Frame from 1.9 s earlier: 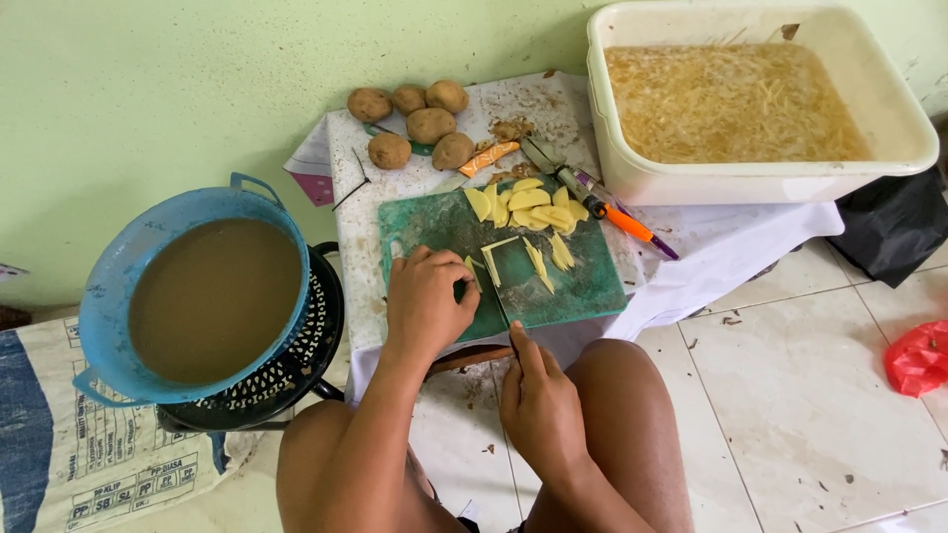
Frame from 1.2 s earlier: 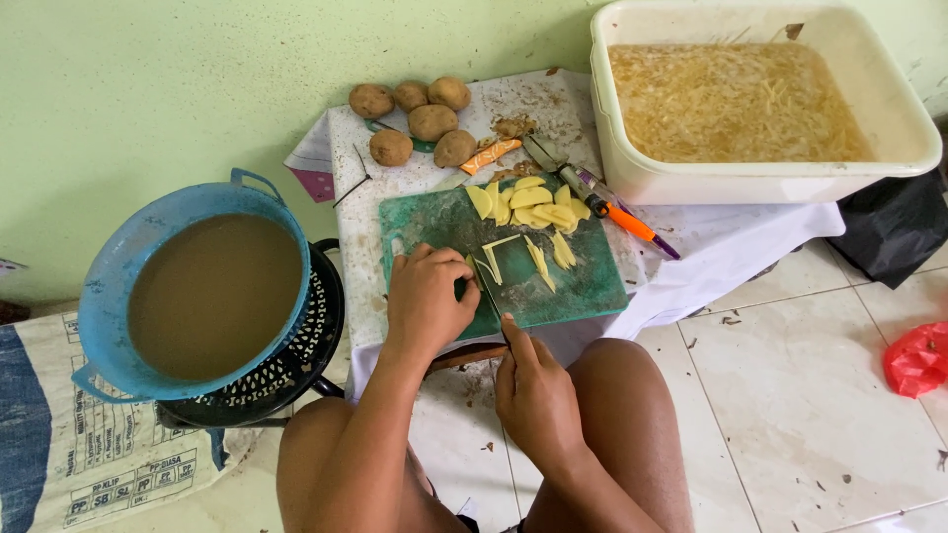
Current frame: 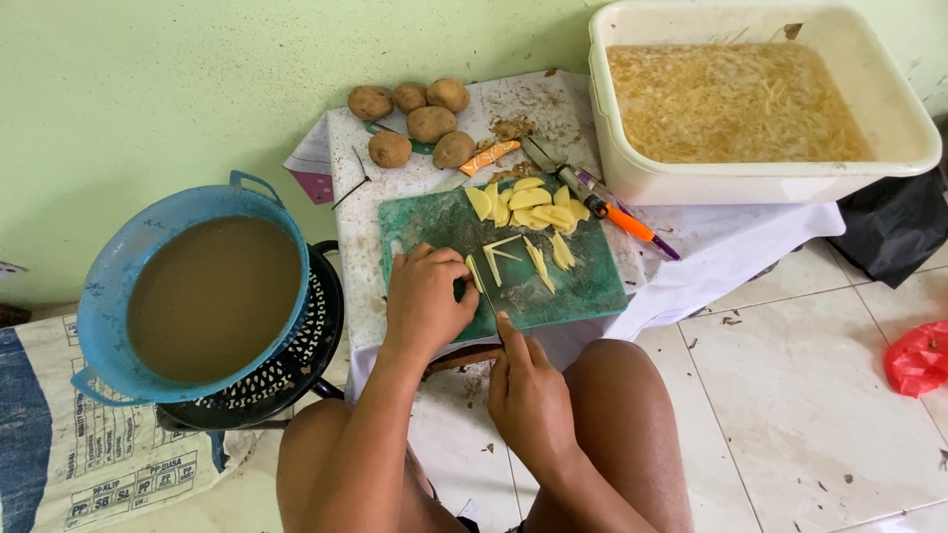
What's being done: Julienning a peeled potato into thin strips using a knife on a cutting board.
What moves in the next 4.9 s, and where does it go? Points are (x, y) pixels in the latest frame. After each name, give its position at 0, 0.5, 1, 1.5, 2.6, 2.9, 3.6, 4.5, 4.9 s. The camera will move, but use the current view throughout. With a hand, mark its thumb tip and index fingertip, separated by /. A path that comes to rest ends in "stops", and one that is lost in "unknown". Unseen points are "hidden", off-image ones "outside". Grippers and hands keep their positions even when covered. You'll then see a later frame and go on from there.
black-handled kitchen knife: (498, 318) (496, 316) (495, 317) (492, 312) (500, 327) (499, 342) (487, 338) stops
peeled potato slice: (471, 271) (470, 270) (470, 270) (469, 267) (469, 274) (462, 288) stops
left hand: (468, 285)/(465, 287) (468, 285)/(466, 285) (467, 284)/(465, 285) (467, 284)/(464, 285) (464, 293)/(465, 287) (456, 307)/(459, 305) stops
right hand: (505, 362)/(506, 318) (503, 363)/(503, 319) (500, 363)/(503, 319) (498, 356)/(501, 314) (510, 372)/(507, 329) (513, 390)/(507, 347) (507, 385)/(496, 337) stops

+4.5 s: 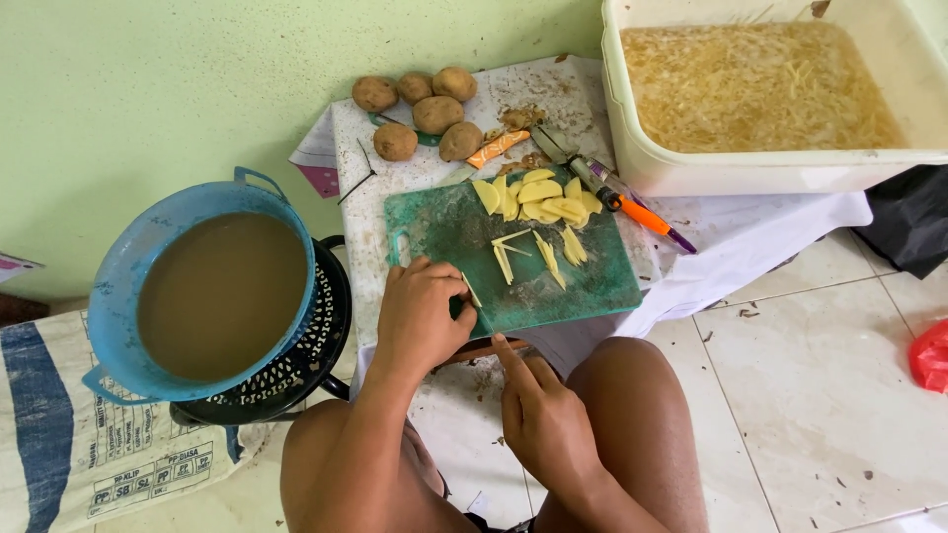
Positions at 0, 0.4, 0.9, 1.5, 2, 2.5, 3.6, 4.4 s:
black-handled kitchen knife: (495, 338) (493, 336) (499, 335) (496, 338) (492, 337) (505, 337) (494, 340) (514, 341)
right hand: (514, 386)/(500, 337) (514, 383)/(501, 336) (517, 383)/(507, 336) (515, 389)/(505, 338) (511, 387)/(499, 338) (519, 385)/(511, 339) (511, 385)/(501, 340) (534, 394)/(521, 346)

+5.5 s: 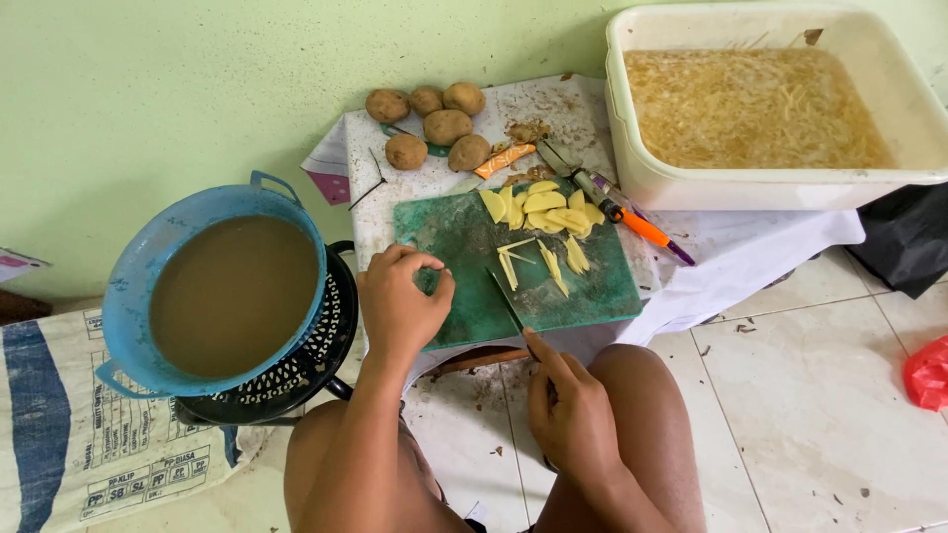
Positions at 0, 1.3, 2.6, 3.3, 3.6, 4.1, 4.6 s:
black-handled kitchen knife: (524, 332) (526, 336) (522, 325) (533, 325) (518, 332) (505, 328) (498, 325)
half-moon potato slice: (492, 204) (492, 204) (484, 198) (454, 251) (463, 292) (473, 293) (474, 292)
left hand: (444, 275)/(439, 274) (540, 294)/(526, 292) (482, 212)/(491, 183) (449, 243)/(447, 243) (453, 288)/(450, 272) (463, 291)/(457, 282) (472, 305)/(466, 304)
right hand: (542, 379)/(529, 334) (534, 382)/(531, 336) (552, 361)/(534, 325) (552, 363)/(543, 325) (527, 370)/(528, 330) (517, 367)/(511, 327) (512, 372)/(504, 329)

